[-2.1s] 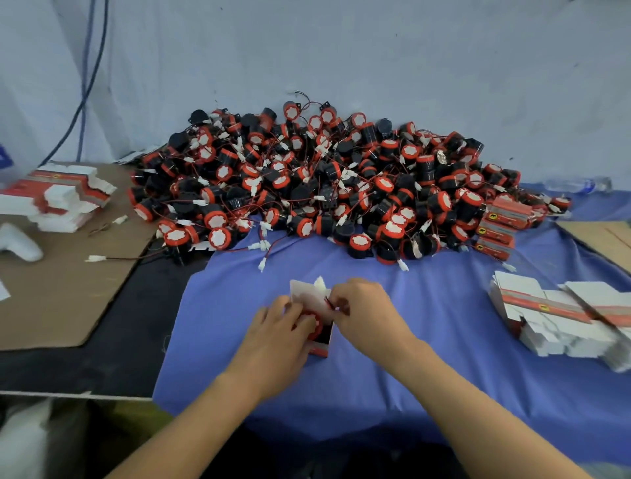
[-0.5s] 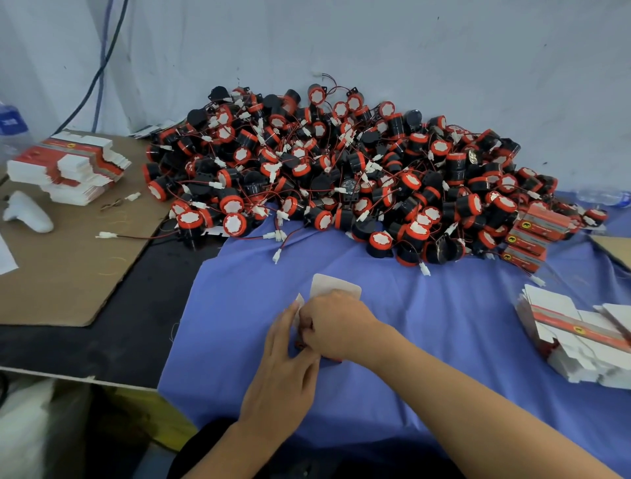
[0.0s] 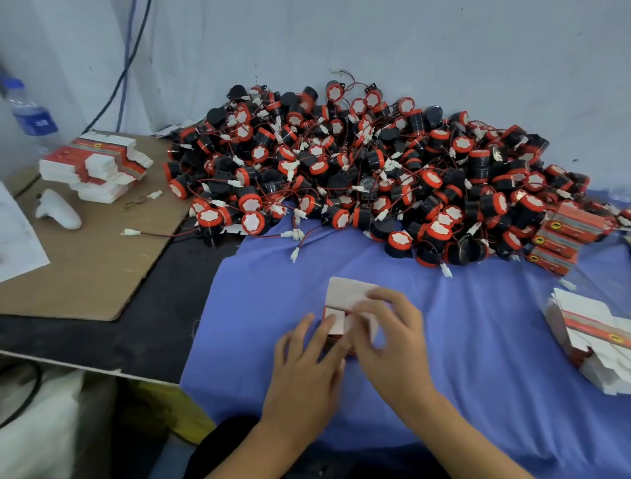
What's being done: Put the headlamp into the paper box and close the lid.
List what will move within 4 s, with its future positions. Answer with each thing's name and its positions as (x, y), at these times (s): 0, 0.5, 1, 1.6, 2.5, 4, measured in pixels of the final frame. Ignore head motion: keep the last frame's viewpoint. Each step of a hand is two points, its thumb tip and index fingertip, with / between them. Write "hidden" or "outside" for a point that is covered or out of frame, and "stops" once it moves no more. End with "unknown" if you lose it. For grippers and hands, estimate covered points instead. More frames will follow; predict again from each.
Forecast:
red and white paper box: (345, 318) (348, 321) (343, 332) stops
left hand: (337, 363)/(346, 335) (334, 358)/(331, 318) (327, 336)/(319, 304) (336, 337)/(336, 308) (330, 340)/(330, 318) (317, 367)/(331, 325)
right hand: (359, 318)/(353, 315) (359, 329)/(364, 305) (347, 351)/(355, 320) (359, 341)/(360, 316) (356, 345)/(348, 320) (371, 377)/(371, 320)

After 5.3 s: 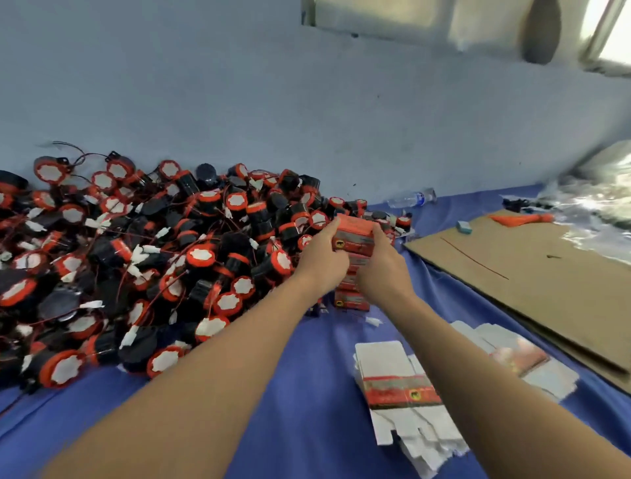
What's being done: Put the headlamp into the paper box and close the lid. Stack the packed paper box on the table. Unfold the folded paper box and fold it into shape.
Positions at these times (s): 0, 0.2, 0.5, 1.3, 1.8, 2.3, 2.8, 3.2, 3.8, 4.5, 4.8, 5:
red and white paper box: (354, 237) (356, 239) (395, 264) stops
red and white paper box: (402, 390) (402, 390) (402, 390) (392, 385) (244, 425) hidden hidden hidden hidden hidden hidden hidden
left hand: (338, 255)/(338, 218) (341, 260)/(344, 219) (338, 255)/(334, 212) (387, 403)/(366, 390) outside/(211, 371) unknown
right hand: (364, 267)/(371, 224) (369, 259)/(369, 225) (392, 258)/(390, 208) (401, 427)/(403, 373) (221, 398)/(215, 376) outside unknown

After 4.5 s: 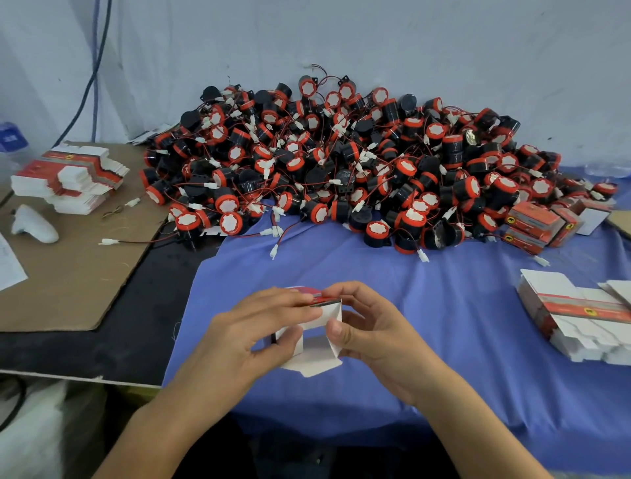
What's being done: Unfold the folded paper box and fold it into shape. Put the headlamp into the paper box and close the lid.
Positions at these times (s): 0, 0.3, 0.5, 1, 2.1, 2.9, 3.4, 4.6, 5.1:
red and white paper box: (311, 334) (313, 328) (316, 327) (321, 315) (337, 308) (348, 309) (339, 316) (333, 330) (333, 330)
red and black headlamp: (377, 233) (377, 233) (377, 233) (377, 233) (377, 233) (377, 233) (377, 233) (374, 232) (353, 217)
left hand: (300, 328)/(319, 305) (302, 323)/(318, 295) (303, 318)/(313, 288) (306, 295)/(320, 280) (320, 318)/(345, 299) (361, 349)/(333, 269) (325, 335)/(323, 308) (375, 243)/(369, 223) (356, 232)/(349, 195)
right hand: (322, 320)/(321, 298) (320, 309)/(340, 293) (321, 319)/(350, 325) (348, 330)/(344, 323) (342, 324)/(348, 286) (324, 354)/(341, 265) (354, 335)/(356, 313) (379, 248)/(382, 219) (391, 197)/(389, 205)

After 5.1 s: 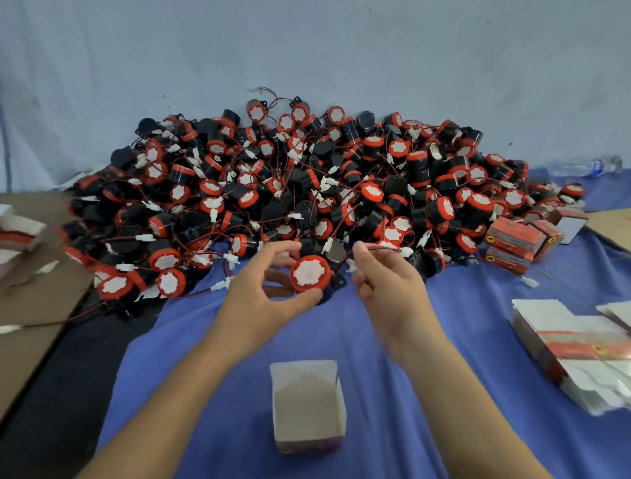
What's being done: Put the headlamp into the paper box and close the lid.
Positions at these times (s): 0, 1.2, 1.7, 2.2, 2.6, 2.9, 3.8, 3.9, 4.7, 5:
red and white paper box: (308, 410) (306, 396) (303, 388) (306, 389) (306, 386) (307, 395) (303, 422) (302, 423) (302, 429) (297, 427)
red and black headlamp: (312, 276) (289, 455) (273, 444) (285, 435) (294, 428) (301, 423) hidden hidden hidden hidden
left hand: (317, 295)/(304, 248) (280, 447)/(299, 414) (289, 461)/(303, 421) (289, 451)/(306, 422) (295, 457)/(285, 397) (296, 464)/(309, 414) (278, 462)/(282, 421) (279, 469)/(283, 423) (276, 458)/(285, 415) (264, 476)/(282, 426)
right hand: (356, 245)/(354, 254) (318, 389)/(320, 399) (275, 404)/(284, 415) (273, 410)/(279, 423) (275, 433)/(282, 448) (318, 399)/(316, 395) (312, 449)/(313, 408) (311, 450)/(312, 406) (313, 451)/(300, 416) (329, 455)/(311, 415)

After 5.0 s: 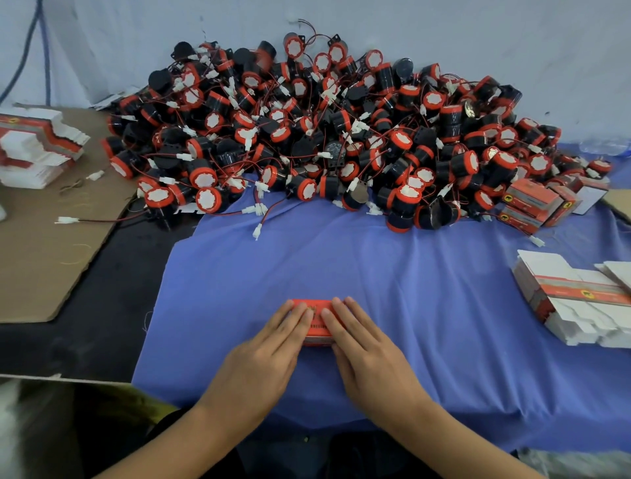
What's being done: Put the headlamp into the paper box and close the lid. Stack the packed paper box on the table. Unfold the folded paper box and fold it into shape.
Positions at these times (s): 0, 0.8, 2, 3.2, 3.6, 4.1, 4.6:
red and white paper box: (315, 322) (455, 223) (541, 175) stops
red and white paper box: (577, 290) (577, 290) (570, 287) (544, 260) (394, 267) (323, 326) (314, 318)
left hand: (288, 348)/(305, 315) (432, 227)/(436, 216) (562, 246)/(561, 235) (513, 254)/(518, 246) (406, 330)/(347, 222) (310, 352)/(317, 257) (330, 373)/(326, 274)
right hand: (341, 342)/(330, 310) (462, 255)/(478, 216) (572, 255)/(560, 247) (527, 253)/(537, 264) (415, 245)/(415, 226) (349, 304)/(325, 282) (342, 306)/(316, 290)

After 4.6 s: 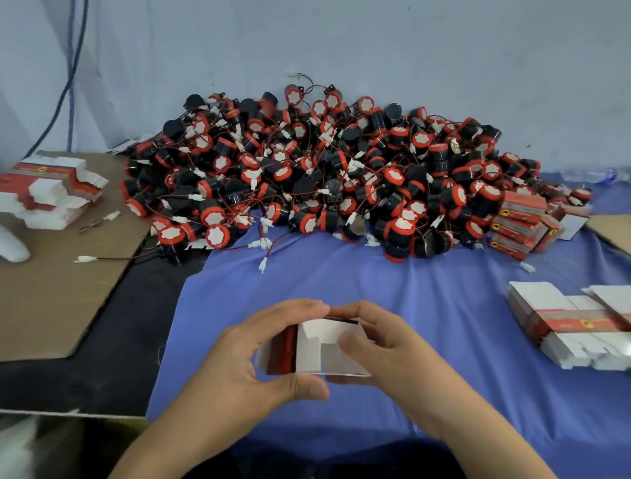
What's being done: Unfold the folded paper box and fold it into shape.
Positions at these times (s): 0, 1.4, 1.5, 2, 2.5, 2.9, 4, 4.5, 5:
red and white paper box: (320, 348) (326, 372) (324, 363) (317, 342) (323, 347) (326, 338) (343, 312) (329, 331) (323, 348)
left hand: (336, 397)/(330, 308) (325, 365)/(354, 338) (327, 356)/(348, 331) (310, 340)/(332, 313) (318, 353)/(349, 319) (319, 336)/(321, 303) (336, 349)/(320, 280) (307, 347)/(308, 309) (284, 304)/(294, 294)
right hand: (345, 335)/(321, 321) (324, 345)/(335, 331) (323, 341)/(348, 325) (327, 356)/(345, 309) (327, 356)/(339, 328) (334, 357)/(367, 293) (322, 370)/(378, 276) (340, 356)/(345, 327) (386, 310)/(370, 303)

